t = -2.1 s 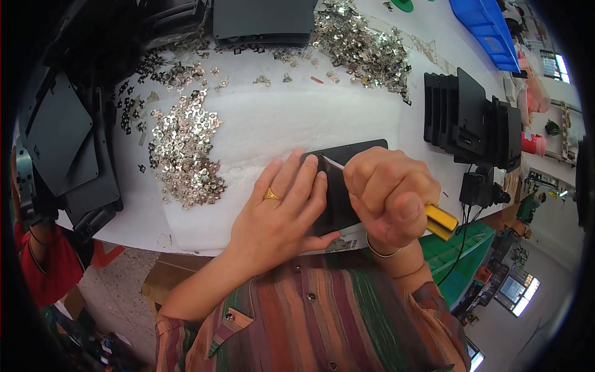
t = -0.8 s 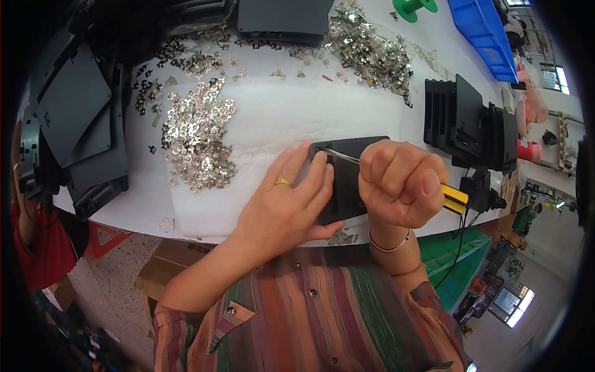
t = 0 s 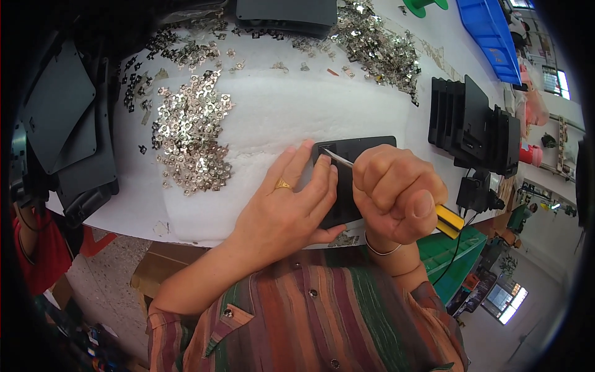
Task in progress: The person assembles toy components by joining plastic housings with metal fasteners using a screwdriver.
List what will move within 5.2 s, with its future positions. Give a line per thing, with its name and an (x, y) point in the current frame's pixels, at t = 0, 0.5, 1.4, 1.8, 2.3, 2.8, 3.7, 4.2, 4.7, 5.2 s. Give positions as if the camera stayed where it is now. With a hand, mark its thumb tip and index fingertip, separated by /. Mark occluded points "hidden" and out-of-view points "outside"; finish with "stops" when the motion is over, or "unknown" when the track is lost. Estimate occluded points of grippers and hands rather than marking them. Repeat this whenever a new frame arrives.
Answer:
yellow and black screwdriver: (443, 217) (428, 207) (433, 226) (429, 229) (457, 205) (462, 144) (439, 144) (355, 97) (306, 62) (293, 65)
black plastic housing plate: (343, 181) (342, 180) (342, 181) (341, 179) (347, 177) (352, 185) (330, 177) (322, 176) (325, 178) (320, 184)
left hand: (337, 226)/(329, 173) (334, 220)/(329, 171) (334, 223)/(327, 174) (335, 221)/(329, 170) (322, 215)/(332, 176) (296, 211)/(312, 203) (350, 196)/(368, 142) (340, 224)/(352, 172) (337, 221)/(355, 179) (326, 228)/(349, 188)
right hand: (424, 198)/(401, 210) (389, 164)/(379, 187) (406, 199)/(386, 204) (401, 200)/(385, 203) (439, 181)/(412, 193) (461, 114)/(441, 136) (415, 108)/(408, 127) (339, 85)/(339, 71) (293, 72)/(301, 62) (283, 76)/(296, 69)

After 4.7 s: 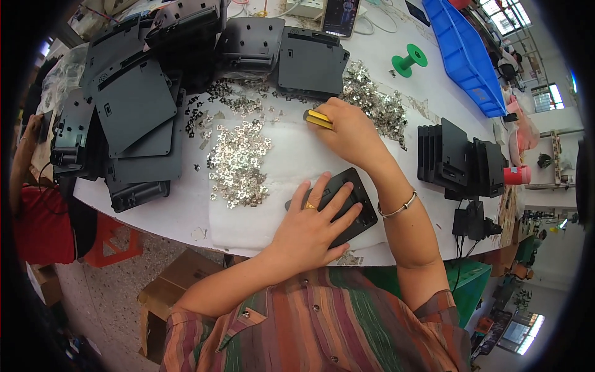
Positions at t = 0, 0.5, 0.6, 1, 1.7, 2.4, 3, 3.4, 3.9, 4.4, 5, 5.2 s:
yellow and black screwdriver: (321, 120) (312, 122) (307, 120) (364, 129) (384, 223) (396, 193) (382, 200) (369, 211) (359, 221) (374, 212) stops
black plastic housing plate: (335, 208) (331, 213) (331, 212) (331, 212) (343, 219) (331, 213) (332, 207) stops
small metal contact clip: hidden hidden hidden (334, 122) (343, 193) (366, 191) (359, 198) hidden hidden hidden hidden hidden
left hand: (345, 245)/(358, 208) (335, 251)/(354, 215) (335, 251)/(354, 215) (337, 249)/(351, 209) (335, 199)/(338, 187) (327, 252)/(337, 201) (318, 242)/(341, 199) stops
right hand: (312, 127)/(318, 120) (304, 130)/(314, 126) (304, 128)/(310, 123) (342, 129)/(343, 117) (349, 200)/(355, 190) (371, 196)/(374, 186) (364, 201)/(365, 191) (366, 215)/(363, 201) (365, 211)/(366, 209) (365, 212)/(363, 198) stops

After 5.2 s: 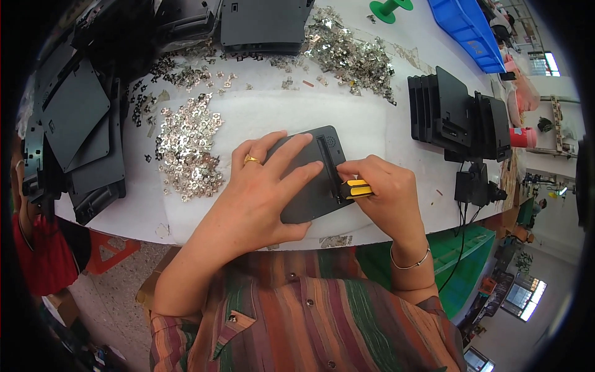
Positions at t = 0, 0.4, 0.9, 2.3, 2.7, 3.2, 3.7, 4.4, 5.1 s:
yellow and black screwdriver: (359, 188) (359, 195) (350, 194) (228, 132) (222, 132) (234, 129) (284, 156) (267, 158) (290, 137)
small metal contact clip: hidden hidden hidden hidden hidden hidden hidden (232, 150) (246, 151)
left hand: (294, 220)/(315, 168) (295, 217)/(315, 169) (296, 216)/(316, 176) (306, 215)/(322, 171) (306, 214)/(319, 171) (306, 215)/(319, 170) (277, 178)/(277, 162) (226, 156)/(246, 160) (241, 159)/(261, 160)
right hand: (346, 180)/(342, 169) (348, 181)/(345, 166) (347, 177)/(345, 169) (241, 125)/(236, 118) (235, 129)/(231, 119) (244, 139)/(244, 118) (265, 151)/(269, 131) (252, 160)/(245, 144) (268, 155)/(259, 141)

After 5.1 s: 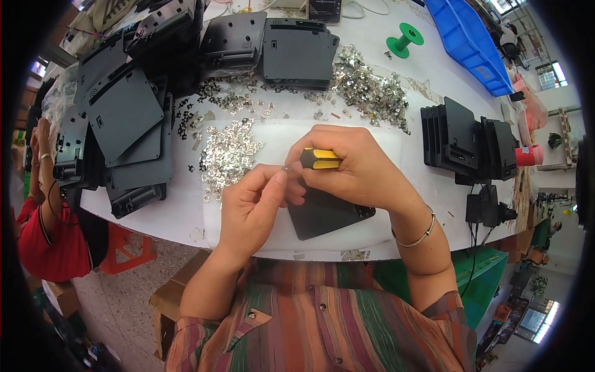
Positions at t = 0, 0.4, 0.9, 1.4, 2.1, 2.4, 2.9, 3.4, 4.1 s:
yellow and black screwdriver: (323, 159) (369, 141) (383, 149) (378, 163) (357, 165) (355, 185) (360, 186) (354, 200) (355, 187)
small metal contact clip: (285, 168) (332, 149) (356, 154) (341, 173) (320, 166) (316, 166) (319, 173) (321, 169) (325, 163)
left hand: (280, 175)/(296, 178) (324, 200)/(315, 168) (345, 237)/(342, 177) (331, 184)/(333, 176) (315, 178)/(318, 176) (312, 179)/(317, 175) (313, 180)/(318, 176) (313, 182)/(318, 179) (288, 180)/(284, 174)
right hand: (303, 173)/(297, 161) (344, 152)/(343, 145) (357, 154)/(363, 155) (347, 171)/(350, 169) (328, 167)/(325, 162) (324, 175)/(318, 161) (326, 179)/(317, 164) (326, 184)/(318, 167) (334, 168)/(324, 158)

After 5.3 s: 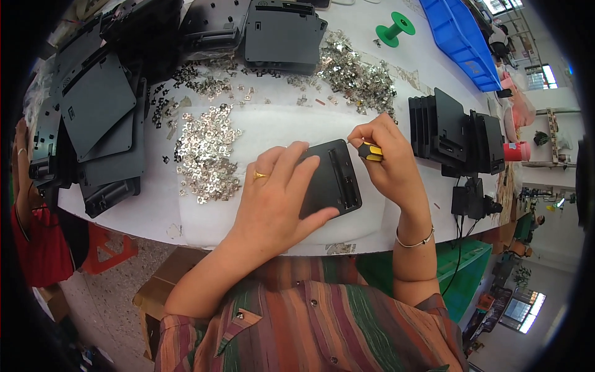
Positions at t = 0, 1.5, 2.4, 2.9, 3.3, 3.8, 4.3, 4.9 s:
yellow and black screwdriver: (371, 152) (337, 158) (344, 170) (470, 190) (462, 206) (445, 240) (432, 237) (446, 196)
small metal contact clip: (349, 141) hidden hidden hidden hidden (353, 175) (350, 172) hidden
left hand: (325, 210)/(314, 159) (313, 209)/(310, 157) (309, 216)/(312, 161) (321, 223)/(330, 171) (324, 224)/(341, 182) (324, 222)/(336, 185) stops
right hand: (356, 147)/(355, 141) (324, 151)/(326, 146) (337, 164)/(327, 147) (473, 195)/(433, 207) (466, 210)/(423, 223) (442, 229)/(406, 235) (416, 225)/(393, 232) (435, 181)/(412, 203)

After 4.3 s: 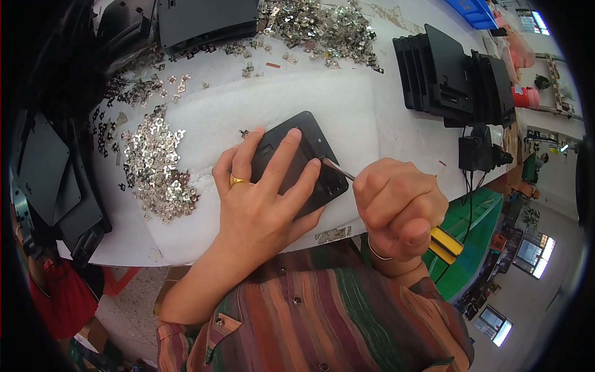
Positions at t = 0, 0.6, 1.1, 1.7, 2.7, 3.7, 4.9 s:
yellow and black screwdriver: (441, 243) (460, 176) (426, 190) (421, 199) (422, 167) (425, 101) (438, 110)
black plastic housing plate: (289, 168) (285, 166) (285, 168) (286, 170) (286, 166) (288, 177) (300, 194)
left hand: (308, 206)/(312, 167) (306, 205)/(312, 167) (314, 204)/(316, 169) (314, 205)/(314, 169) (310, 201)/(312, 167) (303, 214)/(312, 168) (273, 235)/(251, 183)
right hand: (419, 237)/(390, 228) (444, 158)/(413, 182) (376, 151)/(355, 176) (378, 163)/(365, 180) (369, 120)/(358, 154) (397, 61)/(382, 100) (408, 69)/(394, 110)

